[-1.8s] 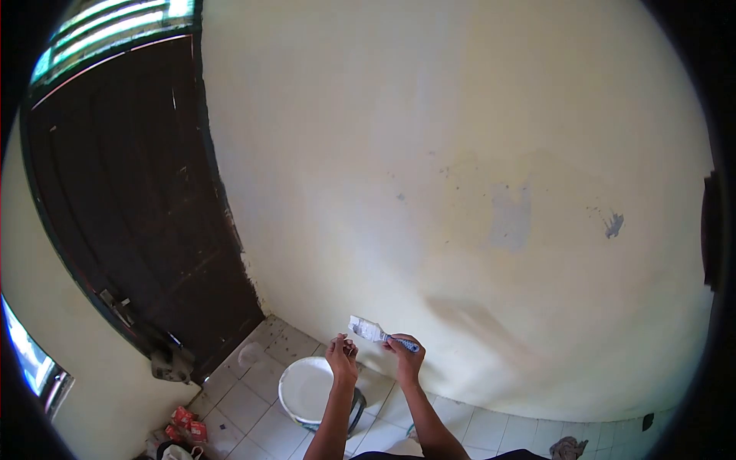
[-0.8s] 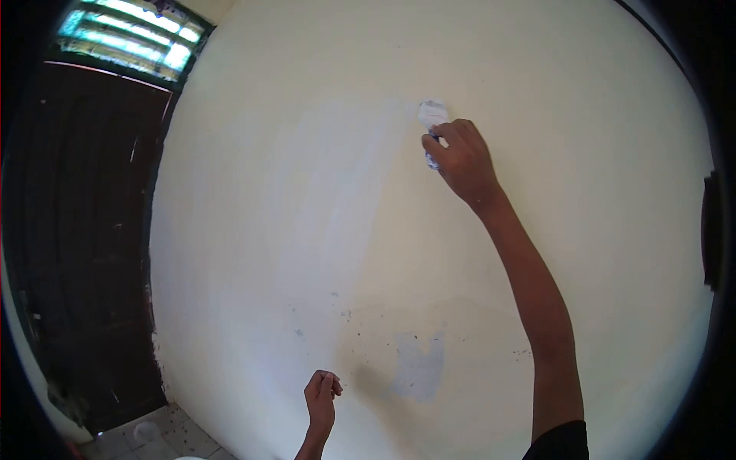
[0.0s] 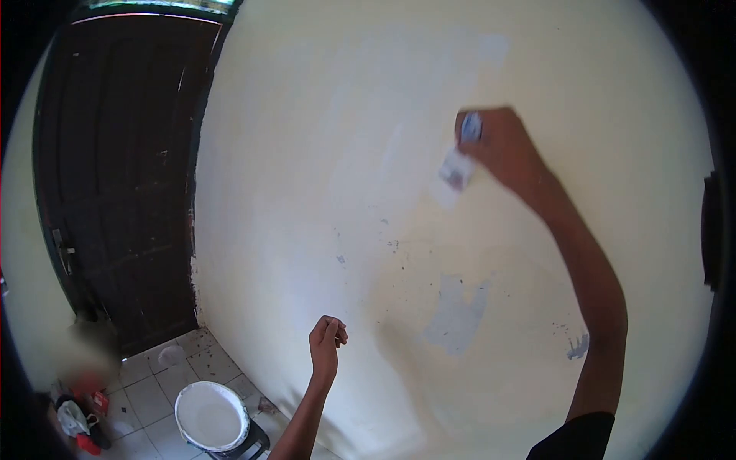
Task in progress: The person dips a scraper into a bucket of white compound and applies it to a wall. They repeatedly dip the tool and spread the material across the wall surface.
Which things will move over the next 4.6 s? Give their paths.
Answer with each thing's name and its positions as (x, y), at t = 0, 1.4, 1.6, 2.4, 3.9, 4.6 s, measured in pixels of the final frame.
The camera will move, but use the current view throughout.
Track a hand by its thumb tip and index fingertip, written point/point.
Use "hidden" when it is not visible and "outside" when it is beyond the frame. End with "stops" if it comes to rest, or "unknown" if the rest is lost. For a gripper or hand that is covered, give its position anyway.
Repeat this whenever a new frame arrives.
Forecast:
paint brush with blue handle: (462, 154) (448, 124) (397, 231) (401, 273) (389, 231) (398, 256)
right hand: (465, 146)/(466, 138) (439, 149)/(429, 141) (390, 250)/(389, 249) (394, 293)/(395, 292) (382, 254)/(380, 250) (394, 277)/(391, 273)

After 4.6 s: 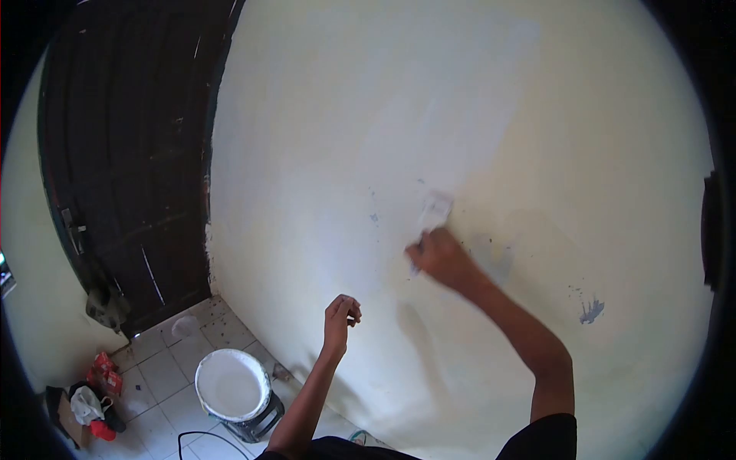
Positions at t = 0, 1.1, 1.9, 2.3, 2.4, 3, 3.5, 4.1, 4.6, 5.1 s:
paint brush with blue handle: (429, 227) (481, 94) (457, 137) (504, 28) (520, 17) (490, 151) outside (481, 146) outside (486, 104)
right hand: (424, 249)/(421, 245) (488, 93)/(492, 83) (466, 145)/(458, 135) (511, 33)/(505, 25) (522, 35)/(513, 26) (501, 155)/(500, 148) (562, 9)/outside (489, 155)/(487, 139) outside (488, 135)/(482, 124)

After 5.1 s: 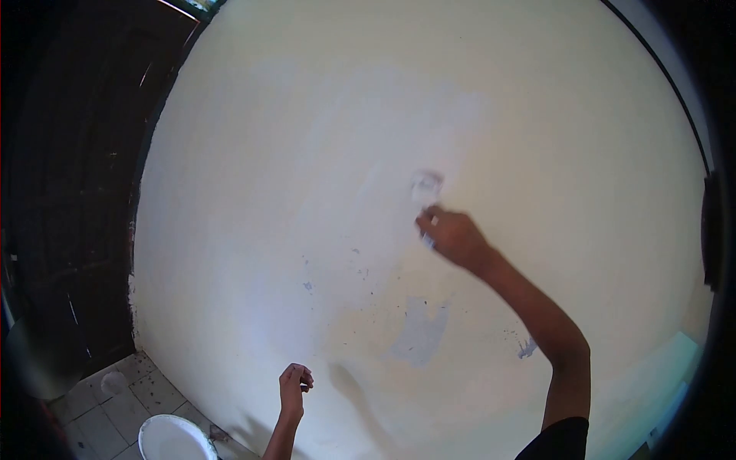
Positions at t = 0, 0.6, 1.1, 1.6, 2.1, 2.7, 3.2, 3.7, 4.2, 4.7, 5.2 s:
paint brush with blue handle: (428, 206) (488, 144) (463, 170) (397, 215) (479, 107) (511, 114) (485, 125) (463, 179) (342, 341) (316, 344) (362, 273)
right hand: (427, 232)/(423, 223) (492, 139)/(497, 137) (456, 198)/(452, 185) (401, 214)/(403, 213) (474, 108)/(476, 102) (520, 106)/(519, 105) (489, 121)/(490, 117) (459, 202)/(455, 194) (349, 355)/(351, 348) (331, 399)/(333, 392) (416, 364)/(415, 362)

